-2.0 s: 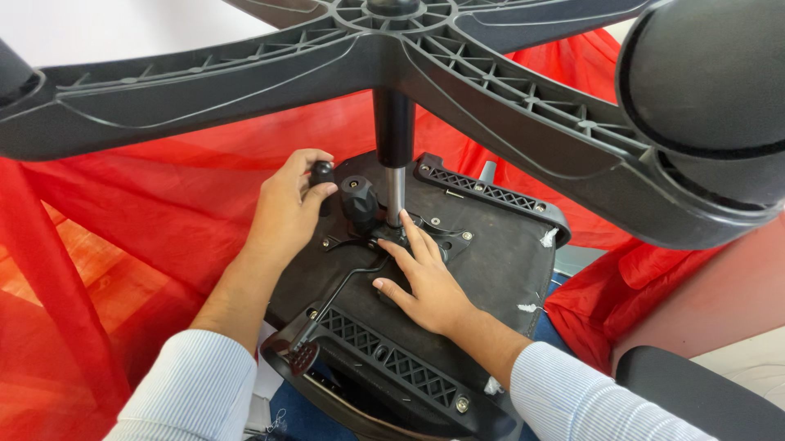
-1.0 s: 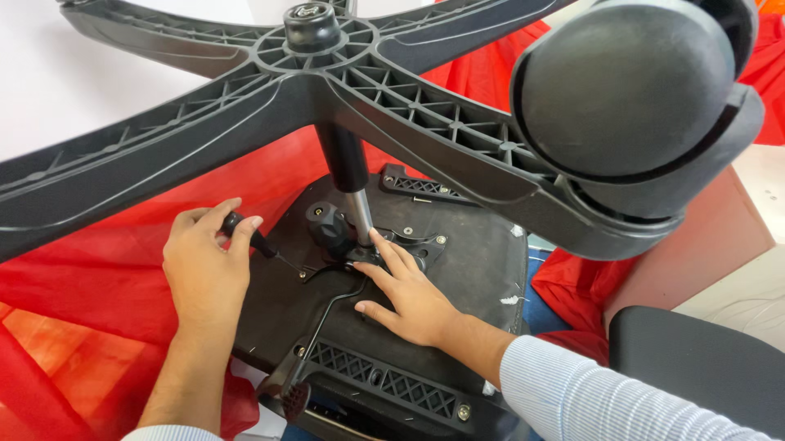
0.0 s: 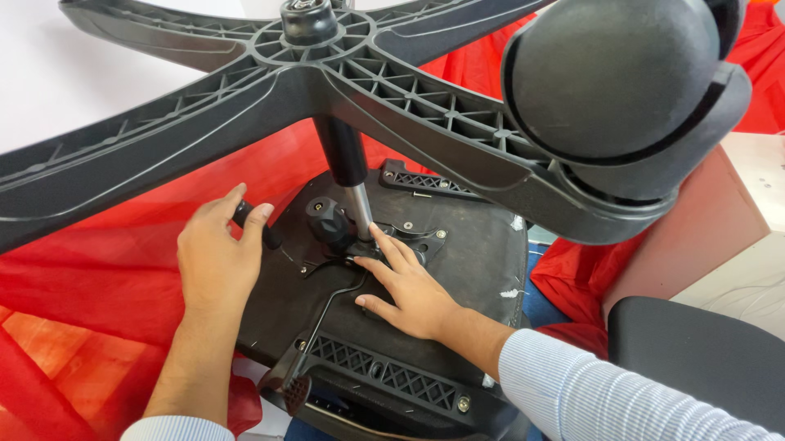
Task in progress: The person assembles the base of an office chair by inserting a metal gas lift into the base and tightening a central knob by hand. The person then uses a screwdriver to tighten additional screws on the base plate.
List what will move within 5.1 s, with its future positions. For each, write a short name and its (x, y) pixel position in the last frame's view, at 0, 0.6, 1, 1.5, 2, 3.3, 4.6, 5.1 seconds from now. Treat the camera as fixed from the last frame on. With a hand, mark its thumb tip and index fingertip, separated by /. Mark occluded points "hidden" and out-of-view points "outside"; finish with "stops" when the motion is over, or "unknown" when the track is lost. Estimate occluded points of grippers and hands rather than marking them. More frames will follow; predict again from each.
left hand: (263, 210)/(239, 188) (260, 208)/(248, 185) (251, 208)/(241, 176) (253, 209)/(250, 179) (259, 209)/(253, 189) (274, 221)/(255, 191) (265, 222)/(227, 210) (263, 224)/(240, 199)

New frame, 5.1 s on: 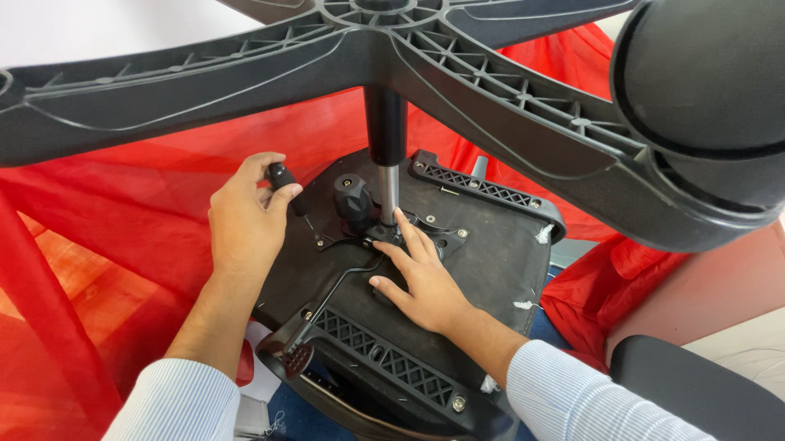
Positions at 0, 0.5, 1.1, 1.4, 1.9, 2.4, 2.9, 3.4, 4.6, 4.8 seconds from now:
black-handled screwdriver: (294, 200) (300, 199) (301, 198) (308, 189) (301, 196) (296, 201) (296, 196) (294, 197) (301, 199) (300, 196)
left hand: (297, 187)/(279, 159) (301, 191)/(294, 157) (302, 170)/(296, 149) (305, 173)/(307, 145) (298, 169)/(298, 147) (306, 170)/(291, 152) (283, 175)/(288, 146) (273, 176)/(280, 142) (298, 167)/(296, 151) (289, 175)/(296, 153)

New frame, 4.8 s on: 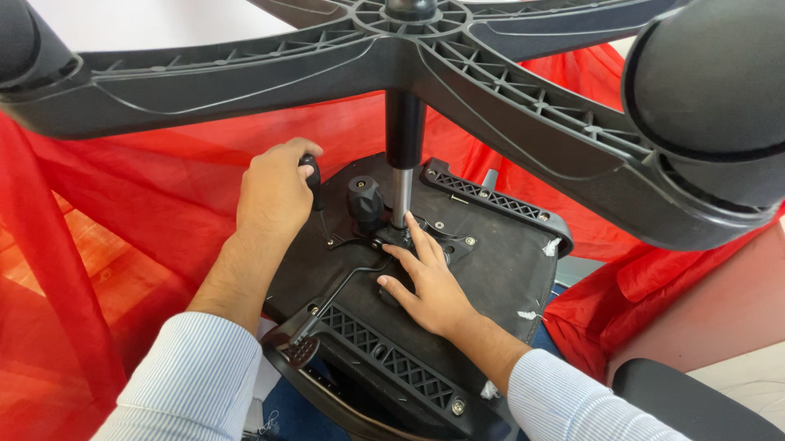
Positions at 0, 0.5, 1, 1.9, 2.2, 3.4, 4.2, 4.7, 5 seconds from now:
black-handled screwdriver: (316, 192) (316, 194) (309, 193) (312, 194) (314, 192) (322, 197) (319, 186) (313, 198) (329, 182)
left hand: (308, 171)/(316, 152) (314, 162)/(310, 148) (311, 162)/(292, 138) (314, 166)/(306, 149) (305, 169)/(313, 137) (328, 174)/(302, 154) (323, 171)/(308, 145) (317, 180)/(317, 156) (335, 183)/(341, 161)

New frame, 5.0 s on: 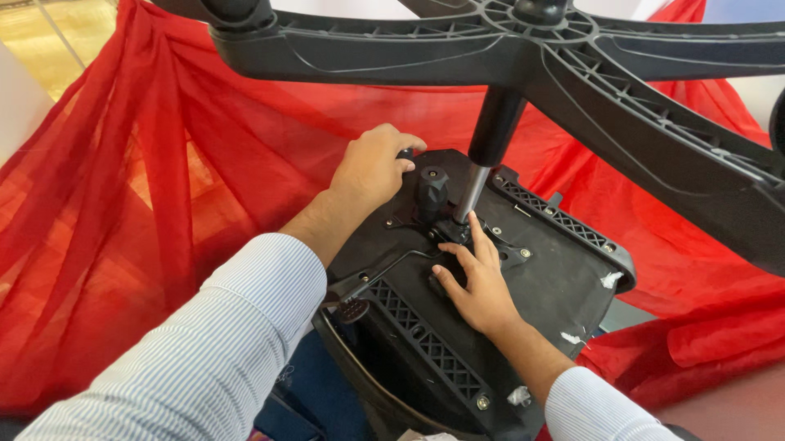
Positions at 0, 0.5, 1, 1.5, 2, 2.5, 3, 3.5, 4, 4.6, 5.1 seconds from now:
black-handled screwdriver: (404, 165) (374, 189) (409, 231) (467, 251) (487, 253) (488, 254) (481, 252) (482, 246) (493, 240) (490, 243) (502, 240)
black-handled screwdriver with long silver shaft: hidden (465, 297) (465, 297) (489, 313) (489, 327) (489, 326) stops
left hand: (410, 167)/(419, 148) (362, 174)/(363, 148) (413, 216)/(403, 181) (478, 236)/(467, 203) (494, 245)/(500, 212) (494, 241)/(505, 210) (493, 235)/(507, 208) (518, 240)/(505, 206) (525, 234)/(522, 204) (508, 235)/(522, 213) (526, 242)/(528, 208)
right hand: (436, 272)/(441, 249) (450, 282)/(450, 260) (468, 279)/(465, 253) (482, 334)/(486, 300) (482, 338)/(482, 315) (479, 337)/(481, 313) (481, 295)/(476, 274) (475, 290)/(477, 280) (479, 282)/(472, 271) (473, 283)/(476, 272) (491, 277)/(487, 271)

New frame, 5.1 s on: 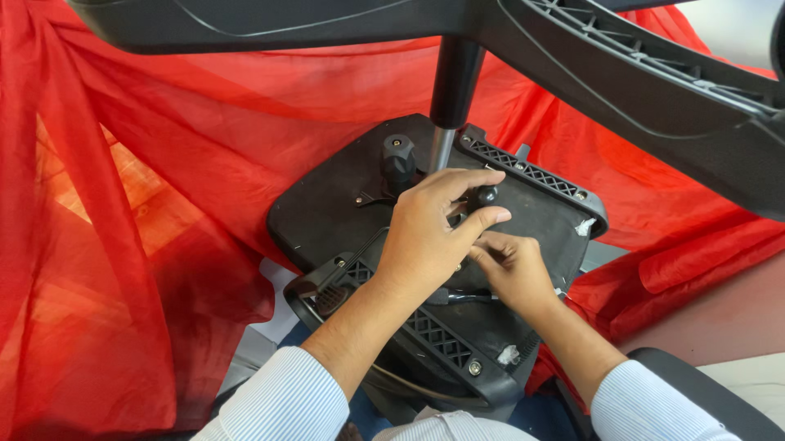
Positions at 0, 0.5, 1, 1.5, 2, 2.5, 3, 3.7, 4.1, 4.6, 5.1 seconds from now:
black-handled screwdriver: (475, 213) (519, 198) (551, 165) (542, 138) (504, 155) (502, 155) (497, 151) (490, 155) (492, 154) (513, 149) (501, 184)
left hand: (500, 215)/(498, 177) (544, 203)/(538, 161) (592, 159)/(576, 119) (581, 132)/(567, 94) (536, 137)/(525, 105) (537, 133)/(529, 102) (547, 126)/(520, 107) (510, 131)/(505, 108) (511, 134)/(510, 112) (531, 129)/(514, 103) (516, 248)/(495, 234)
right hand: (468, 251)/(464, 245) (501, 235)/(498, 226) (519, 204)/(513, 198) (511, 186)/(505, 182) (485, 191)/(475, 186) (484, 194)/(476, 192) (483, 193)/(476, 191) (485, 193)/(480, 185) (486, 194)/(482, 187) (520, 190)/(510, 182) (541, 203)/(529, 202)

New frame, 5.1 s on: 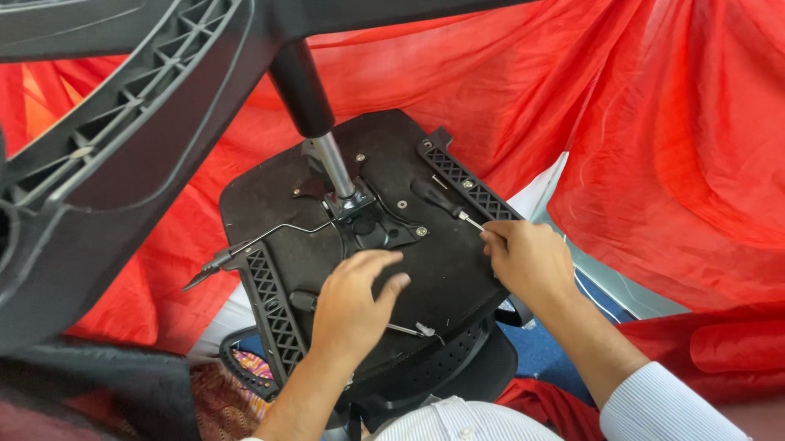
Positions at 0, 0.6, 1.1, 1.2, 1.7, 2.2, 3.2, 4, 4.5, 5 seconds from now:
black-handled screwdriver: (446, 205) (431, 223) (466, 187) (480, 178) (544, 159) (548, 164) (542, 178) (492, 129) stops
left hand: (404, 279)/(396, 258) (409, 307)/(405, 294) (433, 231)/(418, 209) (460, 197)/(434, 171) (581, 128)/(547, 100) (585, 149)/(566, 113) (562, 166)/(565, 121) (507, 124)/(503, 80) (505, 118)/(501, 74) (514, 112)/(501, 64)
right hand: (488, 237)/(482, 232) (475, 252)/(475, 230) (509, 232)/(501, 222) (517, 237)/(508, 224) (532, 225)/(532, 210) (526, 218)/(525, 213) (524, 222)/(524, 215) (478, 171)/(481, 166) stops

